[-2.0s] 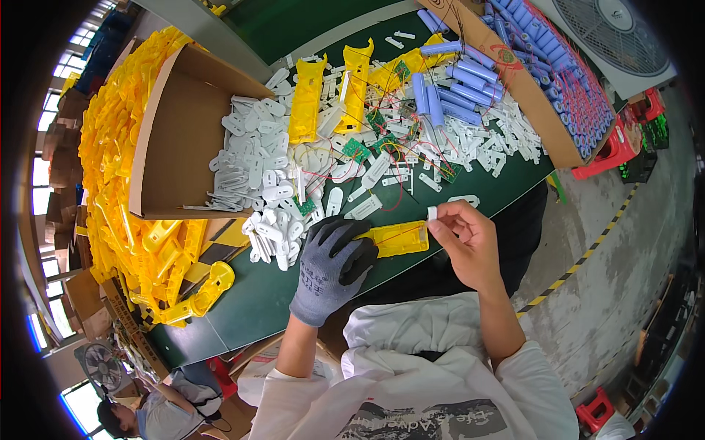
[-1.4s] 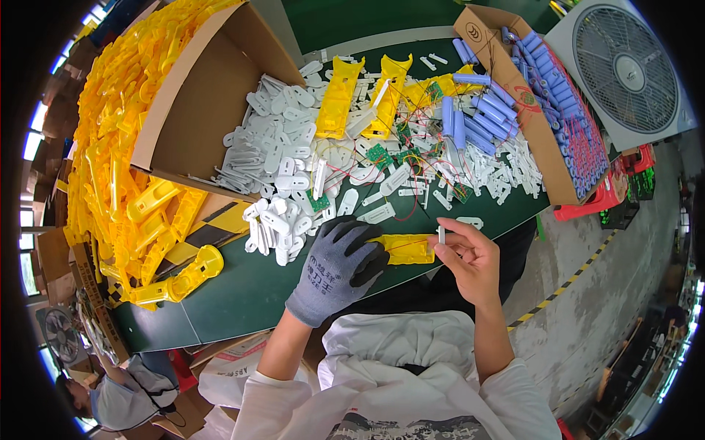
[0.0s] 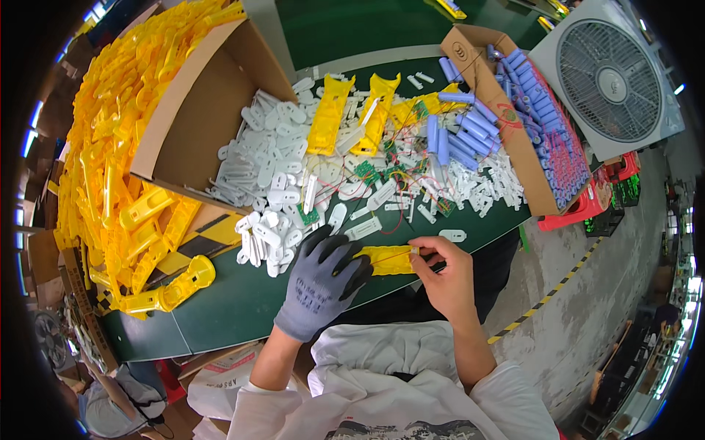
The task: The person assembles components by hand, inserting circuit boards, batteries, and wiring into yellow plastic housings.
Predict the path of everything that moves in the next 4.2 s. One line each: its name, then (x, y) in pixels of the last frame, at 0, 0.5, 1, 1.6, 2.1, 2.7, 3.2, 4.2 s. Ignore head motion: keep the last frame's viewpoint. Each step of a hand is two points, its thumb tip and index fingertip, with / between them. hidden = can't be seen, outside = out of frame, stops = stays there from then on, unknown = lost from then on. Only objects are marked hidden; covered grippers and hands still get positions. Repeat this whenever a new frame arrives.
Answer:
yellow plastic housing: (372, 261) (367, 262) (386, 243) (384, 249) (378, 247) (338, 274) (349, 268) (364, 266)
purple battery with wires: (463, 158) (463, 158) (467, 152) (399, 241) (397, 248) (365, 295) (353, 299) hidden
white oval plastic plate: (453, 235) (453, 235) (453, 235) (453, 235) (453, 235) (453, 235) (450, 238) (391, 255)
left hand: (361, 277)/(364, 260) (346, 273)/(349, 262) (364, 251)/(369, 237) (369, 257)/(369, 236) (362, 260)/(369, 240) (359, 316)/(283, 270) (351, 255)/(343, 229) (359, 252)/(362, 232)
right hand: (415, 256)/(414, 243) (438, 236)/(437, 228) (466, 157)/(470, 142) (409, 255)/(419, 242) (402, 255)/(394, 246) (362, 319)/(369, 290) (444, 259)/(445, 240) (379, 264)/(385, 260)

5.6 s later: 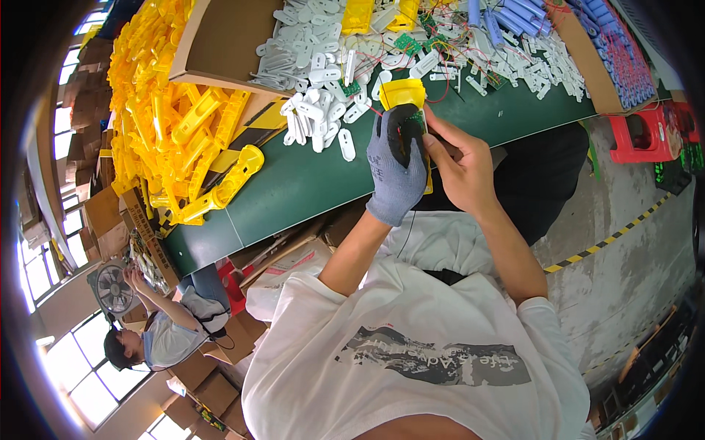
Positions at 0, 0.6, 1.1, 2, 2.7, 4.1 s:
yellow plastic housing: (412, 134) (437, 121) (447, 112) (452, 109) (447, 115) (435, 111)
white oval plastic plate: (425, 126) hidden hidden hidden (456, 105) (446, 92)
left hand: (413, 132)/(413, 110) (440, 121)/(435, 98) (444, 117)/(441, 93) (472, 121)/(437, 87) (443, 109)/(441, 92) (428, 89)/(385, 60)
right hand: (426, 138)/(422, 109) (448, 122)/(448, 96) (468, 122)/(462, 93) (479, 128)/(467, 94) (458, 127)/(460, 96) (460, 118)/(453, 83)

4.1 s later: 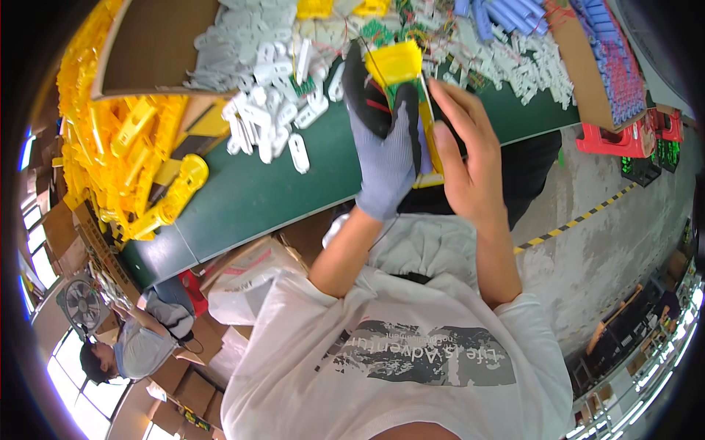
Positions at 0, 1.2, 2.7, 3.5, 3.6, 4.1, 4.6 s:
yellow plastic housing: (410, 115) (449, 101) (463, 89) hidden hidden hidden hidden
purple battery with wires: (423, 148) (465, 125) (489, 121) hidden outside hidden hidden
left hand: (403, 89)/(353, 52) (425, 114)/(417, 64) (459, 92)/(442, 62) (506, 159)/(508, 137) (506, 159)/(507, 135) (501, 140)/(507, 114) (416, 130)/(407, 93)
right hand: (439, 126)/(435, 86) (499, 134)/(476, 111) (462, 138)/(483, 82) unknown

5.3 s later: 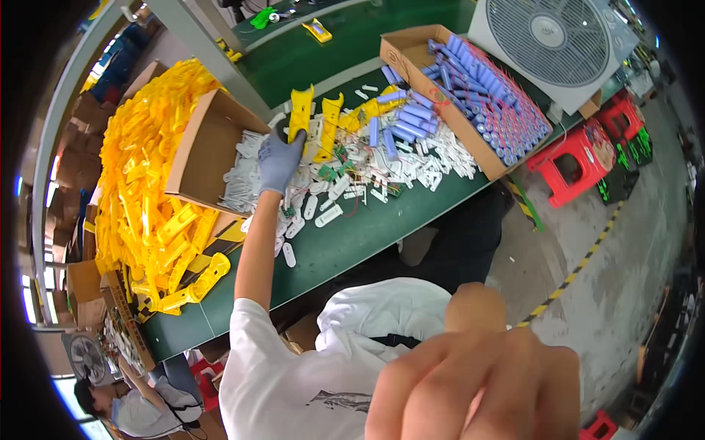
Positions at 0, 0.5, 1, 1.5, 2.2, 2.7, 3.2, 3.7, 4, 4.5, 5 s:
yellow plastic housing: (300, 115) (242, 110) (224, 110) (197, 138) (183, 139) (224, 158) (243, 148) (197, 148) (211, 140) (281, 148) (323, 171)
green circuit board wired to white light strip: hidden (336, 154) (308, 131) (279, 107) (248, 148) (274, 140) (307, 160) (331, 177) (329, 175) (336, 175) (345, 166)
left hand: (305, 140)/(286, 132) (260, 130)/(256, 114) (228, 131)/(235, 118) (213, 137)/(204, 131) (189, 143)/(184, 134) (225, 144)/(231, 128) (262, 156)/(233, 126) (208, 144)/(180, 135) (225, 144)/(192, 127) (290, 172)/(276, 141) (333, 173)/(327, 148)
right hand: outside (322, 158)/(317, 149) (322, 152)/(323, 142) (274, 109)/(278, 95) (244, 166)/(246, 163) (276, 158)/(278, 146) (300, 171)/(311, 172) (325, 196)/(322, 178) (334, 182)/(326, 174) (360, 167)/(348, 176) (351, 159)/(350, 176)

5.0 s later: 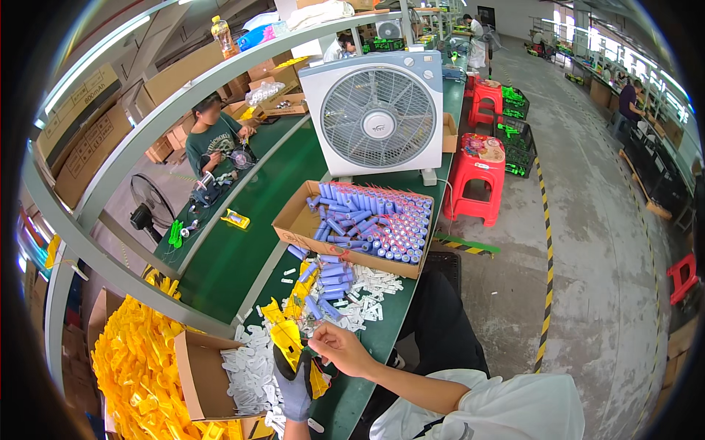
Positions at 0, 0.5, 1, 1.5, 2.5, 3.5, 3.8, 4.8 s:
yellow plastic housing: (297, 357) (293, 369) (316, 355) (320, 355) (321, 356) (313, 363) (307, 374) (355, 385)
green circuit board wired to white light strip: (310, 346) (310, 358) (323, 336) (323, 339) (315, 341) (309, 352) (295, 370) hidden
left hand: (305, 355)/(288, 339) (288, 363)/(279, 351) (293, 345)/(301, 333) (299, 345)/(311, 334) (309, 349)/(303, 336) (301, 362)/(297, 349) (294, 381)/(283, 365) (354, 400)/(346, 392)
right hand: (311, 340)/(318, 350) (322, 359)/(314, 353) (332, 338)/(328, 330) (332, 341)/(327, 331) (323, 341)/(325, 340) (320, 349)/(325, 354) (341, 388)/(333, 364) (381, 382)/(363, 368)

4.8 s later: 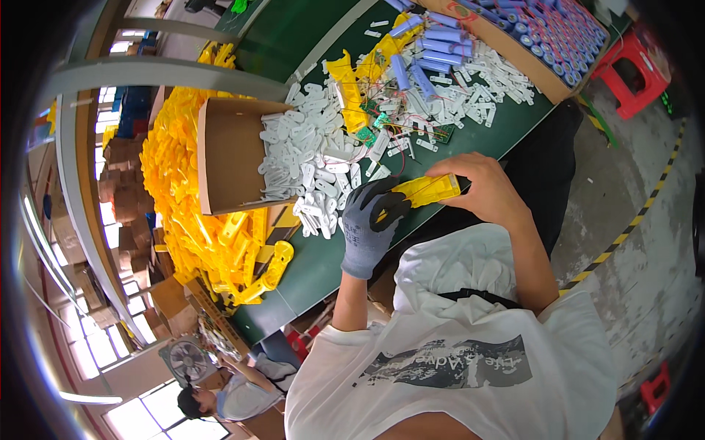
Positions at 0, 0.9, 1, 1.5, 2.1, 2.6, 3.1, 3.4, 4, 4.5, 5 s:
yellow plastic housing: (413, 194) (401, 195) (400, 196) (395, 196) (393, 200) (396, 202) (418, 220) (416, 215) (395, 210) (340, 196) (366, 227)
small white plastic clip: hidden (441, 163) (443, 153) (436, 181) (434, 179) hidden hidden hidden hidden hidden hidden
left hand: (404, 211)/(399, 198) (395, 213)/(387, 199) (396, 215)/(387, 200) (397, 212)/(386, 198) (394, 214)/(383, 203) (396, 215)/(385, 203) (411, 236)/(406, 222) (411, 232)/(405, 215) (396, 224)/(385, 212) (333, 202)/(351, 195) (366, 238)/(380, 229)
right hand: (445, 203)/(434, 177) (446, 161)/(448, 149) (449, 161)/(451, 143) (446, 192)/(441, 184) (446, 200)/(432, 189) (451, 179)/(441, 167) (389, 174)/(382, 156) (333, 181)/(323, 173) (396, 158)/(395, 140) (466, 150)/(421, 146) (418, 135)/(390, 141)

